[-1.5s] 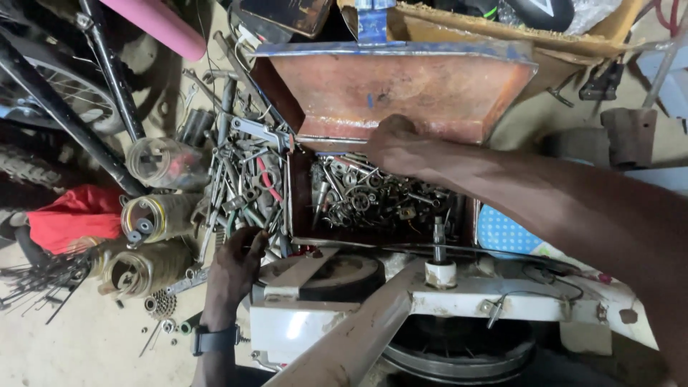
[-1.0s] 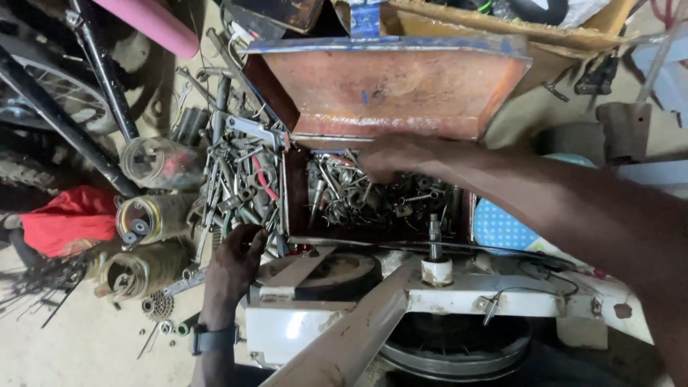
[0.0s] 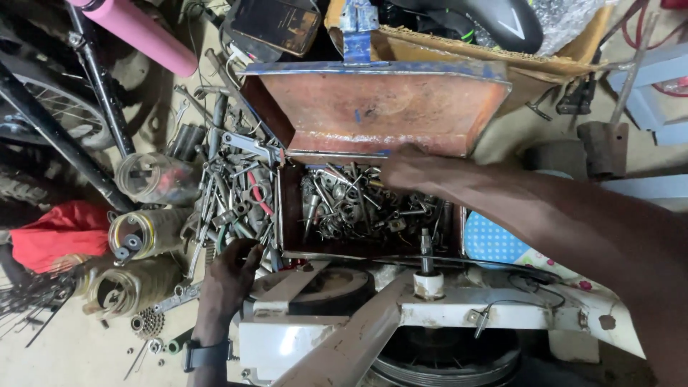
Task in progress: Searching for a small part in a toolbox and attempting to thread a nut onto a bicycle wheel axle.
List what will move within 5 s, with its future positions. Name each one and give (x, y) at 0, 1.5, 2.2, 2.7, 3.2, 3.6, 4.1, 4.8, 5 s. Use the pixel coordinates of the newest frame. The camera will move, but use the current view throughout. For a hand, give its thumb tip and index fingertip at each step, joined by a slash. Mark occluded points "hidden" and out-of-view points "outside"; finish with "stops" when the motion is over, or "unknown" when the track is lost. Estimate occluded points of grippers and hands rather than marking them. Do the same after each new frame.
right hand: (402, 175)/(405, 175) (385, 164)/(392, 145) (393, 185)/(389, 187) (374, 165)/(386, 173) (380, 190)/(386, 192) (367, 153)/(382, 169) (378, 166)/(383, 175) (403, 152)/(388, 147) (387, 163)/(392, 167)

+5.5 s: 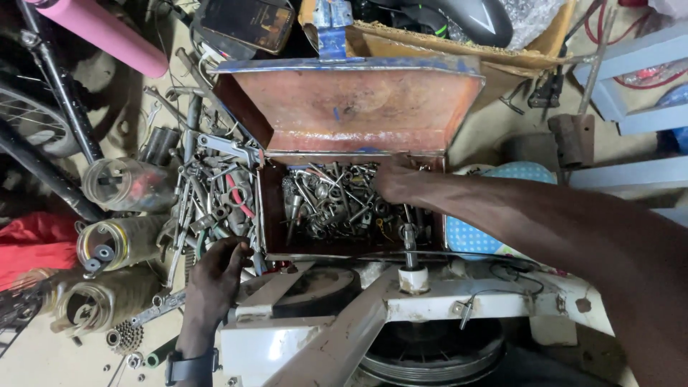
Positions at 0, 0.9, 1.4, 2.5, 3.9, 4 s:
right hand: (395, 167)/(397, 170) (387, 190)/(388, 195) (358, 170)/(366, 176) (362, 182)/(375, 184) (375, 181)/(386, 187) (380, 172)/(389, 174)

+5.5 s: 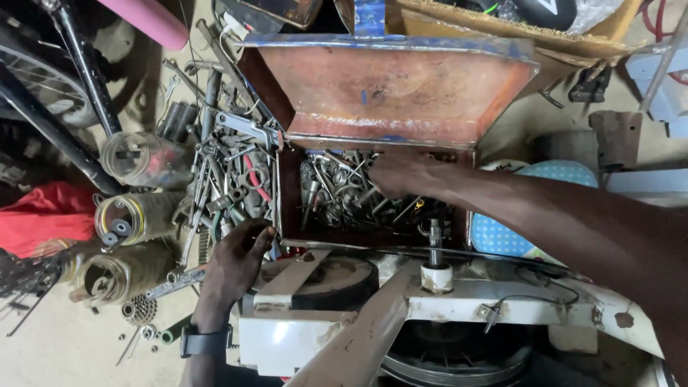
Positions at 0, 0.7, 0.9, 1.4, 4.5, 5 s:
long thin metal axle rod: hidden (391, 182) (355, 186) (362, 209) hidden hidden
left hand: (271, 231)/(272, 226) (257, 224)/(265, 224) (275, 210)/(282, 206) (302, 215)/(307, 210) unknown
right hand: (390, 186)/(394, 184) (410, 171)/(409, 155) (376, 174)/(387, 164) (387, 207)/(391, 202) unknown

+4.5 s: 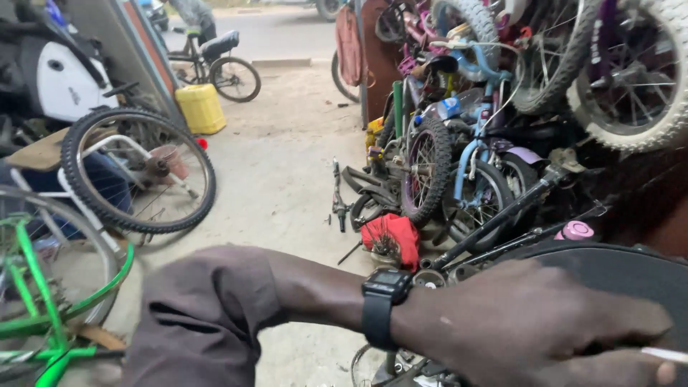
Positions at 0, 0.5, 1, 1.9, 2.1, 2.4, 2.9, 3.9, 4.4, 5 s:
long thin metal axle rod: (664, 354) outside outside hidden hidden hidden hidden hidden hidden hidden

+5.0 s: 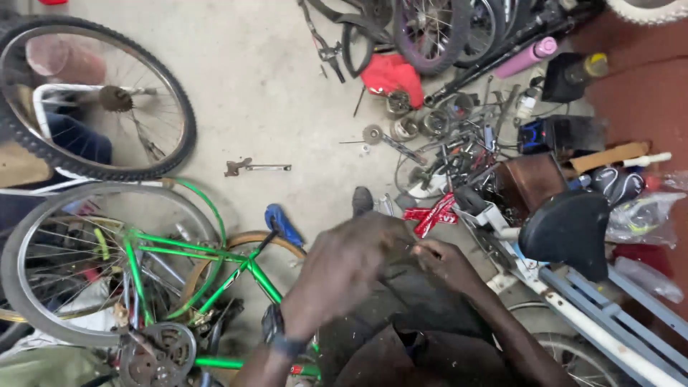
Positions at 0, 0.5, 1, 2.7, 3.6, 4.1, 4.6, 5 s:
long thin metal axle rod: hidden hidden hidden (349, 144) (360, 94) stops
small steel hex nut: hidden (375, 137) (375, 137) (373, 142) (382, 95) stops
left hand: (390, 262)/(412, 246) (366, 174)/(378, 169) (361, 131)/(367, 134) (375, 154)/(374, 155) (375, 99)/(377, 92) (378, 97)/(379, 89) stops
right hand: (427, 256)/(421, 257) (405, 183)/(397, 171) (378, 156)/(373, 153) (373, 141)/(375, 139) (383, 99)/(383, 92) stops

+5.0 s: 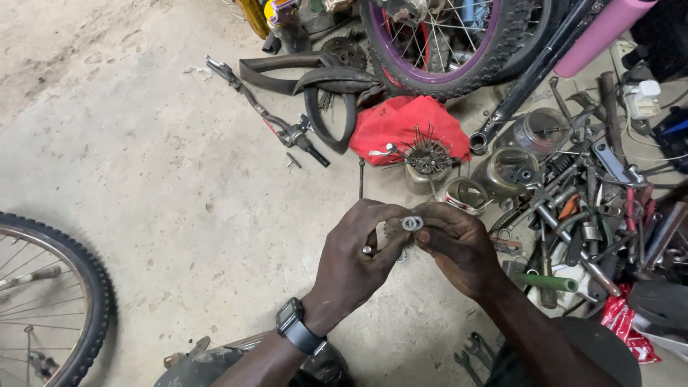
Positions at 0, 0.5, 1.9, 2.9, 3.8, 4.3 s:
long thin metal axle rod: (368, 250) (366, 246) (377, 270) (376, 270) (380, 273) (371, 265)
small steel hex nut: (416, 223) (417, 222) (424, 224) (427, 225) (427, 234) (480, 188)
left hand: (408, 232)/(405, 209) (411, 230)/(402, 214) (399, 221)/(403, 221) (393, 219)/(401, 217) (397, 222)/(410, 222) (397, 216)/(404, 216)
right hand: (416, 232)/(408, 207) (420, 233)/(411, 214) (424, 235)/(419, 214) (434, 228)/(419, 211) (436, 235)/(421, 222) (486, 186)/(491, 182)

